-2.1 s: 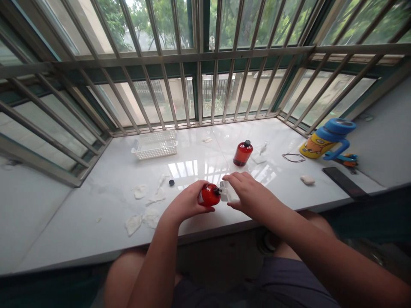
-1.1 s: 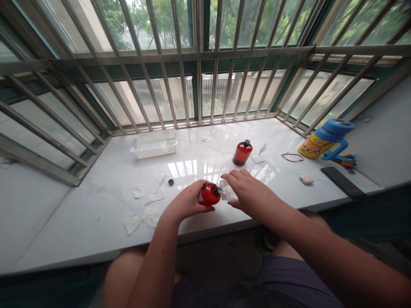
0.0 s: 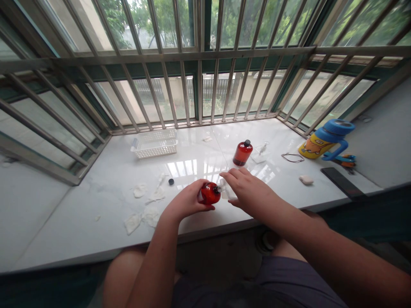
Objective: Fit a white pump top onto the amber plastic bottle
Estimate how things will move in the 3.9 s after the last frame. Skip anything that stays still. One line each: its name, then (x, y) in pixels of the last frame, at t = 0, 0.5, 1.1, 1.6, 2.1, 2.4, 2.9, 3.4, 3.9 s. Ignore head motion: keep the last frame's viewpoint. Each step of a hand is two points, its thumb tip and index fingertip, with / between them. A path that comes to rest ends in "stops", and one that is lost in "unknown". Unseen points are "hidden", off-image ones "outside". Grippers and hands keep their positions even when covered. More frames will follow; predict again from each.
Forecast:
right hand: (233, 197)/(220, 179) (233, 197)/(220, 178) (232, 197)/(221, 178) (232, 194)/(221, 178) (231, 190)/(221, 178) (232, 190)/(220, 178) (232, 189)/(219, 177) (232, 187)/(218, 177) (231, 185)/(218, 176)

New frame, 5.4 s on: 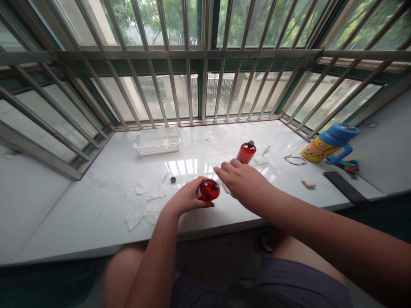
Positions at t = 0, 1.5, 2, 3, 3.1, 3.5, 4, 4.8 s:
right hand: (231, 180)/(220, 175) (226, 179)/(217, 174) (225, 179)/(216, 174) (222, 176)/(213, 173) (222, 176)/(213, 173) (221, 177)/(212, 172) (218, 176)/(211, 173) (217, 175)/(211, 173)

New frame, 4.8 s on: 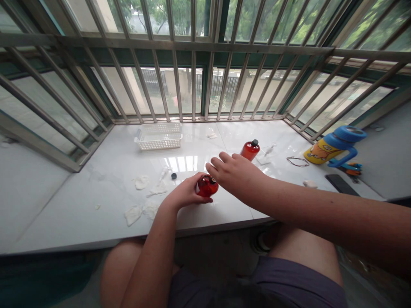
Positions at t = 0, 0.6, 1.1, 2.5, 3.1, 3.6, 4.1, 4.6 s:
white pump top: (164, 174) (164, 174) (164, 174) (164, 174) (163, 174) (175, 166) (275, 219) (270, 182)
left hand: (213, 202)/(211, 178) (212, 203)/(211, 179) (212, 203)/(210, 179) (191, 205)/(185, 193) (166, 174)/(162, 172) (183, 167)/(174, 161) (270, 225)/(268, 207) (255, 198)/(247, 173)
right hand: (220, 173)/(214, 171) (219, 174)/(212, 171) (218, 174)/(210, 170) (245, 196)/(248, 180) (300, 233)/(296, 221) (316, 242)/(313, 232) (279, 220)/(272, 212) (273, 183)/(271, 176)

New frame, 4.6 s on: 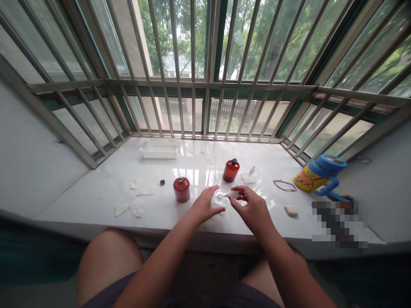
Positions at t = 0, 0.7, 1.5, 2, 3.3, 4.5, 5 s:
clear square bottle: (219, 201) (219, 207) (220, 208) (220, 208) (239, 205) (262, 196) (262, 196)
white pump top: (228, 195) (225, 204) (224, 204) (222, 204) (242, 199) (265, 192) (265, 192)
small black cap: (162, 182) (162, 182) (162, 182) (162, 182) (162, 182) (184, 203) (183, 181)
left hand: (223, 211)/(220, 188) (225, 216)/(221, 195) (225, 217)/(220, 195) (225, 218)/(220, 195) (216, 215)/(211, 194) (182, 197)/(180, 194) (185, 194)/(178, 175)
right hand: (231, 197)/(233, 191) (225, 210)/(233, 196) (224, 216)/(236, 200) (225, 216)/(236, 201) (240, 199)/(248, 196) (185, 209)/(178, 196) (183, 184)/(179, 177)

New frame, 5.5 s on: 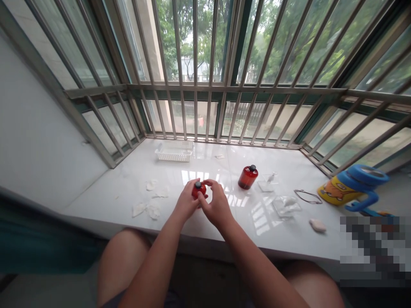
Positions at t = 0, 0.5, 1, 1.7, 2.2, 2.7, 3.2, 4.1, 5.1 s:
amber plastic bottle: (198, 192) (198, 192) (199, 191) (191, 182) (187, 179) stops
small black cap: (198, 185) (197, 186) (198, 185) (189, 174) (186, 169) stops
crumpled white tissue: (161, 192) (161, 192) (161, 192) (161, 192) (161, 195) (171, 202) (181, 209) (199, 212) (200, 179)
left hand: (204, 195)/(201, 180) (204, 195)/(201, 180) (205, 195)/(200, 180) (198, 183)/(189, 170) (170, 198)/(173, 194) unknown
right hand: (201, 195)/(203, 183) (200, 197)/(206, 183) (199, 199)/(206, 183) (225, 250)/(222, 240) (225, 284)/(218, 280) stops

